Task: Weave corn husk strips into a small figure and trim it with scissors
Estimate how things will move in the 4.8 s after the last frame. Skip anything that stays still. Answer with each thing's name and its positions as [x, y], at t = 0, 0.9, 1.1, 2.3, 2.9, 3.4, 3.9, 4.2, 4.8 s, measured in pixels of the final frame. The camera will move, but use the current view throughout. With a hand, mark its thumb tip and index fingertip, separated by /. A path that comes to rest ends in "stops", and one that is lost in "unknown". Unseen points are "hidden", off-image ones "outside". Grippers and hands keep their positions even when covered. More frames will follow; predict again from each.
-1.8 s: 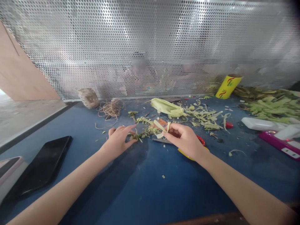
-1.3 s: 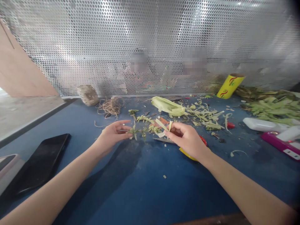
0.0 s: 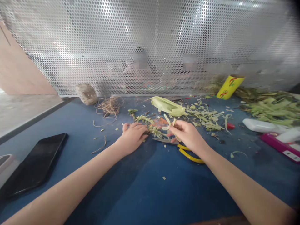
knotted corn husk figure: [169, 123] [165, 125] [165, 127] [150, 138] [150, 141] [149, 141] [149, 149] [150, 139] [152, 142]
small green woven husk piece: [144, 131] [150, 128] [150, 128] [125, 133] stops
left hand: [147, 135]/[150, 133] [149, 129]/[152, 117] [146, 128]/[148, 116] [152, 150]/[152, 138] [149, 147]/[150, 139] [154, 151]/[155, 147] [157, 151]/[155, 152] [153, 148]/[153, 136] [153, 152]/[161, 154]
right hand: [169, 128]/[169, 130] [168, 131]/[170, 134] [169, 131]/[172, 134] [152, 145]/[151, 143] [152, 140]/[151, 144] [152, 141]/[156, 144] [154, 144]/[155, 147] [155, 138]/[155, 141] [150, 148]/[152, 148]

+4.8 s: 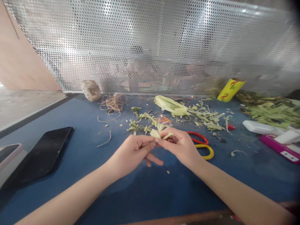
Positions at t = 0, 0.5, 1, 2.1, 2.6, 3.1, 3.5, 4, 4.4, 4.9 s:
knotted corn husk figure: [159, 136] [156, 141] [154, 139] [150, 143] [151, 136] [155, 139] [151, 136] [153, 133] [155, 136] [153, 137]
left hand: [160, 144]/[167, 147] [154, 140]/[153, 146] [151, 132]/[153, 136] [160, 148]/[157, 148] [150, 133]/[152, 135] [155, 141]/[153, 141] [155, 143]/[154, 140] [160, 141]/[156, 143] [156, 135]/[154, 139] [158, 133]/[154, 139]
right hand: [157, 141]/[158, 141] [155, 146]/[157, 150] [156, 144]/[153, 143] [165, 139]/[163, 127] [165, 137]/[161, 129] [160, 140]/[160, 140] [157, 147]/[150, 145] [160, 147]/[147, 127] [159, 142]/[156, 131] [157, 147]/[162, 148]

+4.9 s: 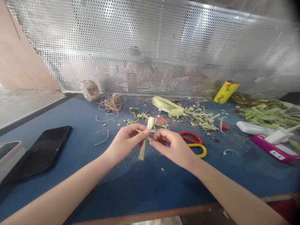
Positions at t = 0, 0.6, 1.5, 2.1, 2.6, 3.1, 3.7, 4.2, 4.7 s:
knotted corn husk figure: [147, 135] [145, 135] [147, 138] [146, 146] [144, 149] stops
left hand: [152, 132]/[149, 137] [150, 136]/[147, 138] [150, 133]/[149, 139] [149, 139]/[146, 142] [143, 142]/[147, 140] [142, 143]/[146, 141] [147, 131]/[148, 128] [178, 113]/[175, 111] unknown
right hand: [151, 144]/[155, 146] [152, 142]/[149, 145] [152, 142]/[151, 147] [165, 130]/[164, 134] [178, 109]/[177, 106] [179, 113]/[177, 115] [181, 108]/[179, 110] [179, 110]/[178, 111] [179, 122]/[177, 106]

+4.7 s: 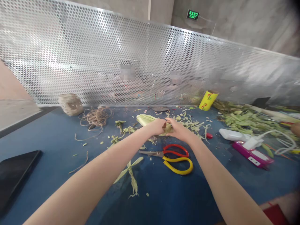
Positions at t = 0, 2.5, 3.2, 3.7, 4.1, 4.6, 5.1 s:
large pale green corn husk bundle: [152, 122] [179, 120] [171, 119] stops
short corn husk strip: hidden hidden [151, 137] [138, 164] [129, 161] [128, 166] [129, 171]
right hand: [166, 136]/[164, 119] [186, 125]/[176, 115] [155, 134]/[150, 130] [148, 129]/[145, 132] [169, 121]/[166, 117] [133, 155]/[124, 153] [133, 161]/[125, 163]

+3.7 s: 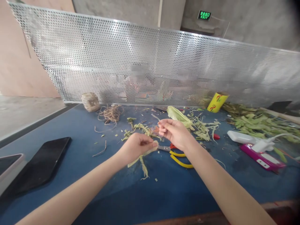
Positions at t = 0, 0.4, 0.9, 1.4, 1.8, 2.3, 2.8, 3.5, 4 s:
large pale green corn husk bundle: [179, 116] [179, 116] [179, 116] [179, 116] [179, 116] [179, 116] [179, 117] [178, 112] [149, 125]
short corn husk strip: [150, 150] [144, 146] [142, 150] [143, 154] [144, 154] [145, 155] hidden hidden hidden
left hand: [158, 142]/[156, 150] [146, 138]/[147, 137] [143, 143]/[141, 145] [144, 145]/[142, 149] [145, 151]/[144, 146] [146, 153]/[144, 144] [145, 145]/[143, 136] [141, 143]/[142, 140] [136, 137]/[136, 128]
right hand: [159, 122]/[155, 126] [176, 118]/[174, 114] [146, 142]/[139, 140] [146, 147]/[140, 147] [147, 148]/[142, 149] [146, 150]/[141, 149] [187, 124]/[185, 117] [180, 121]/[186, 112] [155, 143]/[159, 115]

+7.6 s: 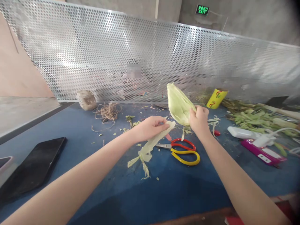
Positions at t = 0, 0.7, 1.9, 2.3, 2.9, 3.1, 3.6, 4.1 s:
large pale green corn husk bundle: [181, 106] [176, 116] stops
scissors with red and yellow handles: [177, 149] [177, 149] [175, 147] [170, 148] [168, 149] [167, 150] [167, 148] [185, 131]
long corn husk strip: [155, 140] [153, 148] [123, 139] [126, 136] [134, 142] [134, 142] [136, 138] [159, 115]
left hand: [174, 126]/[173, 134] [154, 133]/[151, 139] [129, 133]/[125, 136] [130, 133]/[125, 137] [137, 138]/[132, 142] [137, 138]/[133, 142] [138, 137]/[133, 141] [161, 114]/[159, 117]
right hand: [192, 109]/[192, 106] [153, 134]/[152, 131] [179, 151]/[176, 143] [163, 155]/[165, 140] [160, 156]/[164, 147] [160, 157]/[165, 148] [161, 157]/[169, 150] [175, 135]/[184, 133]

